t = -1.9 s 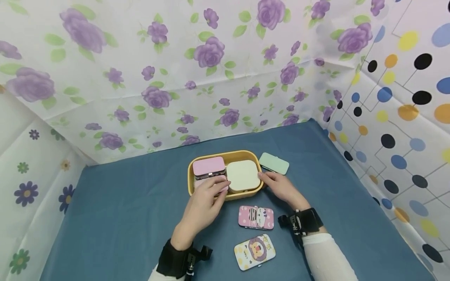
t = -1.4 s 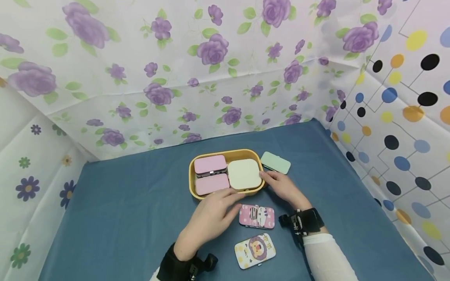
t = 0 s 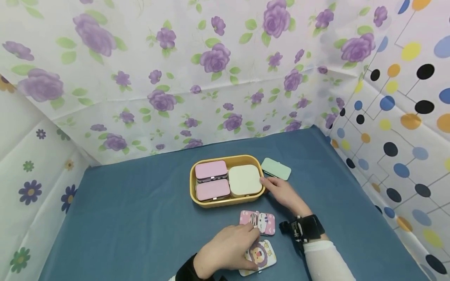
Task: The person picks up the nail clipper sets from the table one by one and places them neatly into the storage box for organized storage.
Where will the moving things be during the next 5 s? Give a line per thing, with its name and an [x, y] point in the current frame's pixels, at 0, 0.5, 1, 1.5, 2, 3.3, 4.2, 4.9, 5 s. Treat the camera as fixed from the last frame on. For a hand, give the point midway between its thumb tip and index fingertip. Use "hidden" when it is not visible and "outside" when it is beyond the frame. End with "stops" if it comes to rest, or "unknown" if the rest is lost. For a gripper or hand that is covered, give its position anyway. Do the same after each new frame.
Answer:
white cartoon lion nail clipper case: [257, 258] [260, 257] [260, 256] [260, 257] [260, 257] [258, 259] [255, 255] [245, 235] [243, 231]
left hand: [254, 253] [259, 259] [257, 258] [256, 257] [257, 256] [255, 258] [251, 254] [243, 234] [240, 229]

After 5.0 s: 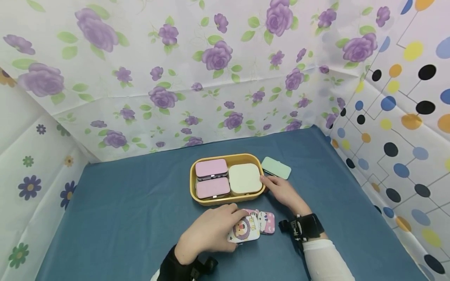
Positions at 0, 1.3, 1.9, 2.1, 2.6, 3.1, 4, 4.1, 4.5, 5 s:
white cartoon lion nail clipper case: [243, 229] [220, 186] [216, 183] [216, 183] [215, 183] [215, 183] [216, 185] [215, 185] stops
left hand: [240, 227] [217, 186] [211, 182] [211, 183] [211, 183] [211, 184] [210, 183] [209, 183] [209, 180] [185, 174]

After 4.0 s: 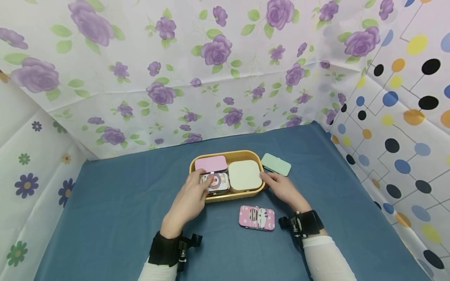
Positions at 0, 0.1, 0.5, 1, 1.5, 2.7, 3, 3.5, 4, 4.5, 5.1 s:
left hand: [209, 181] [209, 181] [208, 178] [184, 171] [190, 182] [192, 185] stops
right hand: [258, 178] [258, 178] [259, 178] [258, 178] [259, 178] [259, 179] [258, 189] [254, 214] [248, 219] stops

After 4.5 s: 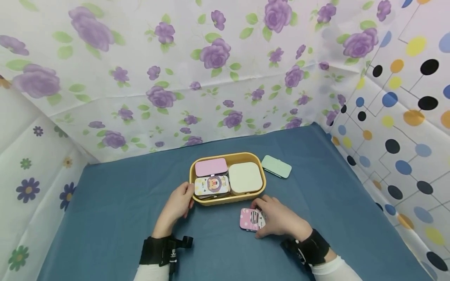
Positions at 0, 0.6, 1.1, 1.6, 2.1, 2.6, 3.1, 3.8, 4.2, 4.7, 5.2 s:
pink polka-dot cartoon nail clipper case: [255, 220] [255, 220] [256, 220] [256, 220] [253, 216] [253, 214] [251, 181] [246, 165] [243, 162] [239, 162] [238, 161]
right hand: [250, 221] [250, 219] [250, 220] [250, 221] [247, 217] [246, 215] [245, 183] [240, 166] [237, 162] stops

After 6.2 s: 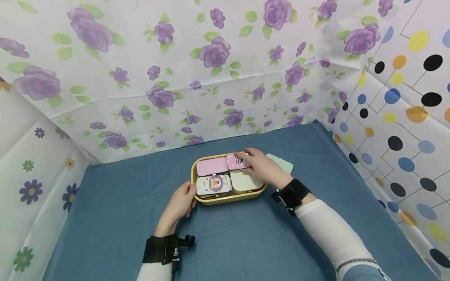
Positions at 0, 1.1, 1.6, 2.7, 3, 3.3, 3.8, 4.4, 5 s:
right hand: [236, 163] [238, 163] [239, 161] [246, 157] [257, 151] [264, 150] [267, 159] stops

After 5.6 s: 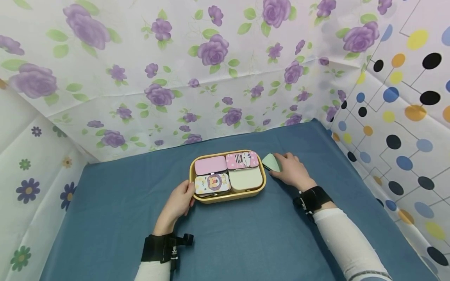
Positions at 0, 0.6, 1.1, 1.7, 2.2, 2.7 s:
mint green nail clipper case: [274, 163] [275, 163] [274, 159] [267, 164] [250, 179] [241, 178]
right hand: [268, 162] [269, 161] [270, 157] [261, 165] [246, 180] [240, 183]

